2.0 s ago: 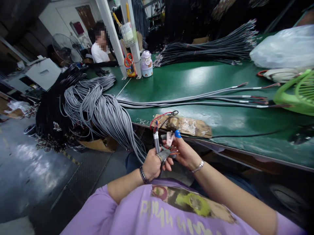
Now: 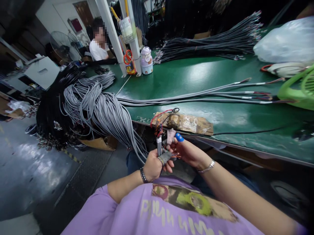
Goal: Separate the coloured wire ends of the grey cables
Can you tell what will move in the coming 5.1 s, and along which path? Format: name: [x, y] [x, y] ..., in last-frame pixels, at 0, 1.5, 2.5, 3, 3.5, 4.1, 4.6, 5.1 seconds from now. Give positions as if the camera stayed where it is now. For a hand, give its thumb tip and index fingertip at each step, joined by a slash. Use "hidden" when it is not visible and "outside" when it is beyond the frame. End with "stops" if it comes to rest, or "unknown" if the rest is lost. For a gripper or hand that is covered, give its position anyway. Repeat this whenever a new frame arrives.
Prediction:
bunch of grey cables with coloured wire ends: [159, 146] [164, 151] [157, 142] [159, 142] [158, 145] [158, 142] [158, 142] [156, 145]
right hand: [176, 134]/[169, 145] [169, 151]/[169, 147] [172, 134]/[171, 142] [174, 129]/[165, 139] [173, 129]/[167, 135] [174, 128]/[165, 139] [176, 127]/[167, 138] [171, 138]/[168, 145]

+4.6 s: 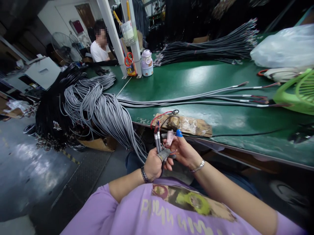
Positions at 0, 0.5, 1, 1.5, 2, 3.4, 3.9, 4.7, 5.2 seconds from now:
bunch of grey cables with coloured wire ends: [158, 143] [156, 146] [161, 150] [165, 151] [166, 152] [161, 145] [158, 142] [156, 144] [163, 150]
left hand: [170, 149]/[172, 155] [168, 150]/[168, 155] [169, 153]/[168, 158] [173, 158]/[171, 161] [175, 160]/[172, 162] [171, 150]/[171, 155] [169, 148]/[171, 154] [165, 149]/[165, 154] [172, 157]/[169, 162]
right hand: [176, 129]/[167, 139] [171, 139]/[168, 146] [167, 153]/[168, 148] [170, 150]/[171, 146] [168, 155]/[169, 150] unknown

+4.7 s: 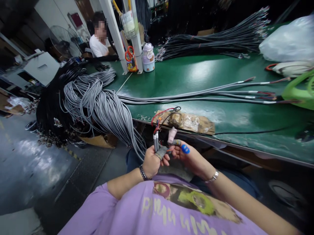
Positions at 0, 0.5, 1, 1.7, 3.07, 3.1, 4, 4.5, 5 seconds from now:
bunch of grey cables with coloured wire ends: [156, 142] [164, 148] [158, 147] [157, 147] [152, 144] [152, 144] [157, 140] stops
left hand: [166, 146]/[166, 151] [173, 155]/[170, 159] [169, 152]/[168, 156] [168, 152]/[167, 156] [162, 147]/[161, 151] [162, 147]/[161, 151] [170, 145]/[170, 151] stops
right hand: [180, 145]/[171, 146] [168, 150]/[170, 150] [168, 151]/[167, 150] [164, 147]/[167, 152] [167, 149]/[170, 152] [167, 149]/[170, 152] [175, 129]/[171, 137] [178, 129]/[170, 139] [174, 129]/[170, 139]

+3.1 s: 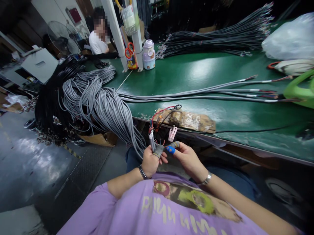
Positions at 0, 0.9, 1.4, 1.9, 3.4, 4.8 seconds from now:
bunch of grey cables with coloured wire ends: [153, 142] [158, 138] [159, 141] [157, 139] [163, 148] [162, 139]
left hand: [162, 145]/[162, 149] [171, 143]/[170, 149] [171, 146]/[170, 152] [170, 145]/[170, 151] [174, 154]/[170, 159] [173, 144]/[172, 150]
right hand: [167, 147]/[170, 150] [176, 127]/[171, 135] [178, 128]/[171, 137] [174, 127]/[170, 137] [169, 150]/[171, 151] [175, 126]/[171, 135]

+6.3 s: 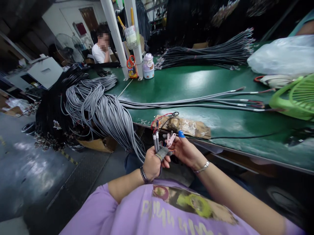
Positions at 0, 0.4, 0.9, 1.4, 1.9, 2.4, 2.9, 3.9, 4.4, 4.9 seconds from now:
bunch of grey cables with coloured wire ends: [156, 142] [160, 143] [154, 146] [156, 147] [158, 148] [156, 150] [160, 151] [156, 148] [160, 144] [161, 145]
left hand: [168, 147]/[167, 152] [170, 148]/[169, 153] [166, 149]/[165, 154] [167, 148]/[166, 152] [168, 149]/[167, 153] [165, 151]/[164, 156] [169, 155]/[166, 159] [166, 150]/[166, 155] [171, 148]/[172, 153] [172, 148]/[172, 154]
right hand: [175, 132]/[168, 139] [173, 130]/[168, 138] [171, 133]/[166, 138] [174, 131]/[166, 138] [175, 131]/[166, 140] [171, 154]/[171, 154] [169, 152]/[169, 152] [176, 140]/[175, 146] [176, 133]/[171, 142] [176, 131]/[164, 142]

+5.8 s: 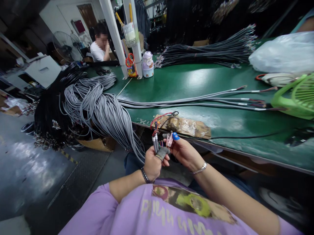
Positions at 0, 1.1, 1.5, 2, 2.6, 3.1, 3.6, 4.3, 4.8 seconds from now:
bunch of grey cables with coloured wire ends: [156, 144] [168, 160] [154, 155] [156, 155] [159, 155] [152, 151] stops
left hand: [167, 147]/[167, 151] [179, 171]/[181, 170] [160, 153]/[166, 154] [171, 160]/[171, 159] [170, 159]/[165, 167] [163, 153]/[162, 158] [166, 156]/[163, 162] stops
right hand: [172, 133]/[167, 138] [172, 163]/[168, 161] [176, 163]/[172, 161] [164, 168]/[163, 169] [165, 155]/[166, 156] [167, 157]/[169, 159] [162, 154]/[165, 153] [167, 153]/[168, 155] [164, 153]/[165, 156]

